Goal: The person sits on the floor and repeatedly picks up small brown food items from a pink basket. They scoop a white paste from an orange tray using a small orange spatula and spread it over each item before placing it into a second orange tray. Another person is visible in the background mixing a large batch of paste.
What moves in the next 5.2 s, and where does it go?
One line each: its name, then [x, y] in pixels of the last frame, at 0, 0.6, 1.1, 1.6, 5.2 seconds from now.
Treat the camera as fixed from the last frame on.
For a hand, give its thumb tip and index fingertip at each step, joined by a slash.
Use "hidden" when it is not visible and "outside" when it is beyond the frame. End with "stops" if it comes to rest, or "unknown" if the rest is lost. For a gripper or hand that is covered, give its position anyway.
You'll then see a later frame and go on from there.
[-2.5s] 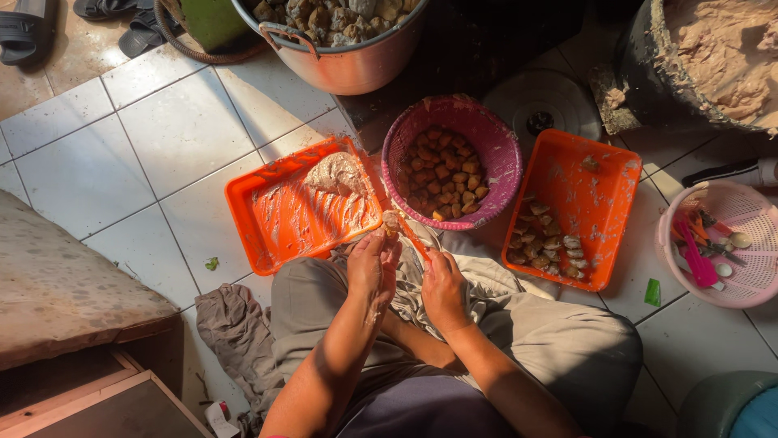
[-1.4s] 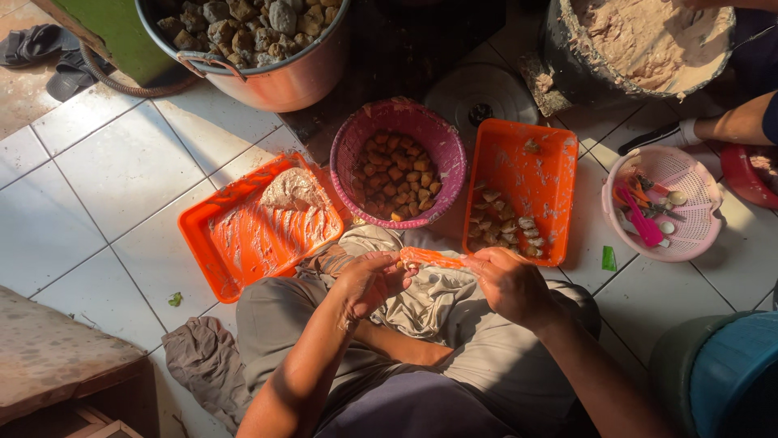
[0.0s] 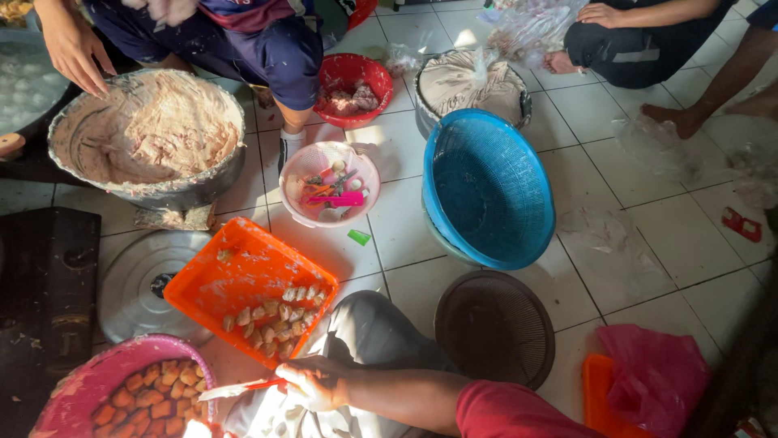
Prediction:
small orange spatula: [246, 387] [239, 389] [255, 370] outside [273, 388]
right hand: [288, 391]/[281, 381] [278, 390]/[271, 380] [292, 379]/[283, 383] outside [290, 393]/[273, 383]

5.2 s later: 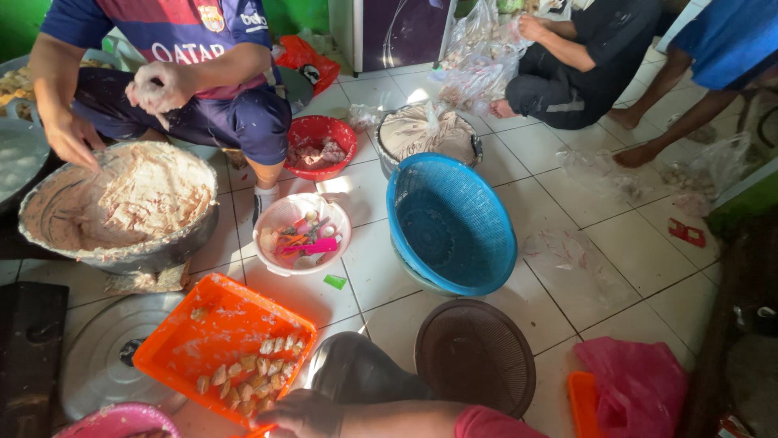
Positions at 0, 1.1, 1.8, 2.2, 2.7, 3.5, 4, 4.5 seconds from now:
small orange spatula: [259, 431] outside outside outside outside [300, 342] stops
small brown fried tofu piece: hidden outside outside outside outside [243, 395] hidden hidden
left hand: [293, 409]/[280, 403] outside outside outside outside [253, 397]/[243, 389] [259, 355]/[255, 352] [280, 366]/[255, 339]
right hand: [277, 436]/[259, 426] [270, 430]/[247, 435] outside outside [309, 437]/[288, 434] [315, 368]/[312, 353] [310, 371]/[304, 360] [312, 366]/[308, 355]

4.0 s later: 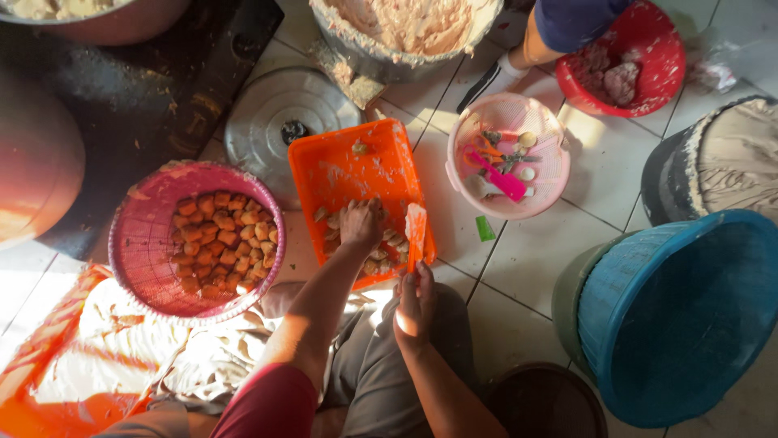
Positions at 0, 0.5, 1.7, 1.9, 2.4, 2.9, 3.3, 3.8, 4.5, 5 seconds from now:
small orange spatula: [415, 241] [416, 239] [395, 252] [389, 262] [375, 260] [372, 269] [376, 267] [248, 306] [237, 356] [177, 353]
small brown fried tofu piece: hidden hidden hidden hidden hidden hidden [231, 220] [231, 267] [230, 372] [176, 408]
left hand: [378, 217]/[376, 211] [388, 245]/[386, 204] [203, 274]/[184, 254] [221, 255]/[213, 232] [210, 246]/[212, 237] [246, 235]/[246, 211] [237, 232]/[225, 211] [229, 387]/[212, 381] [232, 394]/[229, 377] [160, 434]/[172, 423]
right hand: [410, 276]/[411, 261] [414, 271]/[416, 257] [391, 280]/[393, 269] [384, 290]/[386, 281] [372, 285]/[373, 272] [372, 292]/[373, 281] [376, 292]/[375, 282] [257, 355]/[249, 341] [249, 382]/[248, 363] [193, 397]/[191, 393]

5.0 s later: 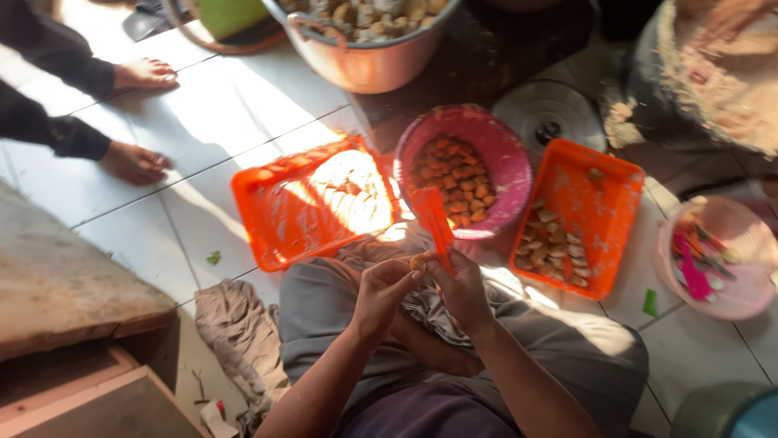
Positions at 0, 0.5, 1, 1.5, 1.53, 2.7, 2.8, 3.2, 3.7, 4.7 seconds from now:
small orange spatula: [435, 226] [362, 197] [345, 193] [325, 238] [324, 238] [421, 230] [446, 240] [492, 256] [495, 275] [527, 301]
small brown fried tofu piece: [419, 263] [279, 262] [267, 263] [239, 275] [239, 277] [374, 228] [413, 226] [464, 238] [468, 241] [472, 265]
left hand: [415, 271]/[419, 271] [273, 268]/[280, 264] [260, 267]/[266, 265] [229, 283]/[235, 277] [229, 284]/[235, 278] [366, 231]/[373, 233] [401, 233]/[409, 234] [445, 237]/[456, 237] [448, 237]/[461, 236] [453, 251]/[461, 257]
right hand: [428, 264]/[422, 261] [380, 211]/[377, 203] [367, 196]/[375, 204] [343, 232]/[341, 232] [341, 234]/[340, 235] [436, 264]/[436, 250] [458, 273]/[459, 259] [503, 282]/[505, 272] [530, 314]/[524, 292] [561, 331]/[558, 311]

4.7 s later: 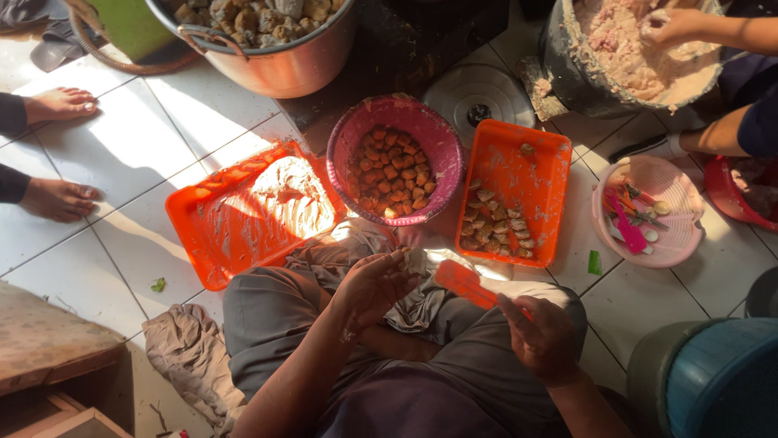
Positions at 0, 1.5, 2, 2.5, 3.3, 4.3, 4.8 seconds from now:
small orange spatula: [470, 287] [499, 255] [471, 280] [486, 296] [470, 306] [474, 301] [586, 244]
small brown fried tofu piece: [415, 260] [423, 236] [431, 255] [423, 257] [421, 271] [415, 265] [441, 241]
left hand: [394, 249]/[403, 254] [408, 247]/[417, 243] [429, 271]/[424, 233] [423, 272]/[419, 247] [418, 278]/[388, 244] [421, 281]/[392, 233] [444, 253]/[438, 223]
right hand: [507, 311]/[498, 292] [500, 294]/[501, 277] [496, 318]/[492, 290] [502, 332]/[499, 306] [522, 331]/[501, 310] [486, 327]/[485, 308] [566, 278]/[567, 266]

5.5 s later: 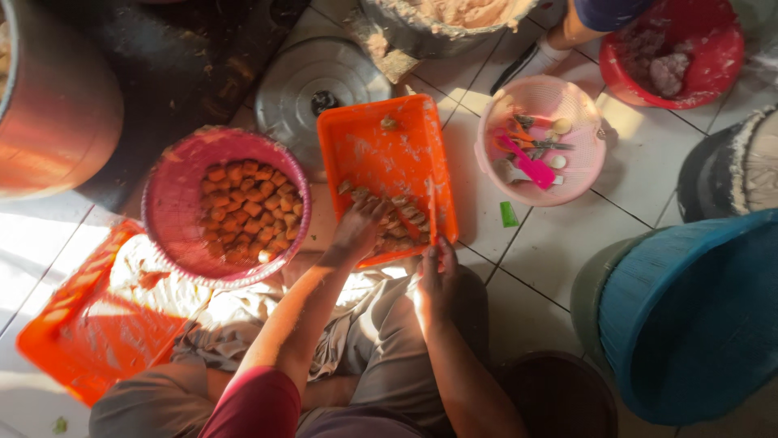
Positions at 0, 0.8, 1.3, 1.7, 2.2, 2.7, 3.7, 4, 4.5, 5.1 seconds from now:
small orange spatula: [433, 220] [417, 229] [449, 227] [436, 228] [275, 276] [179, 332] [144, 315] [152, 328] [171, 308] [177, 319]
small brown fried tofu piece: hidden hidden hidden hidden [262, 312] [183, 392] outside outside outside outside
left hand: [372, 232]/[384, 204] [367, 249]/[374, 229] [242, 218]/[240, 202] [301, 217]/[297, 207] [253, 320]/[245, 308] [161, 415]/[176, 402] outside outside outside outside
right hand: [430, 251]/[431, 240] [417, 243]/[420, 230] [446, 264]/[445, 248] [436, 267]/[435, 253] [287, 325]/[293, 310] [200, 373]/[205, 357] [164, 307]/[162, 305] [171, 318]/[176, 316] [217, 316]/[207, 306] [206, 312]/[194, 310]

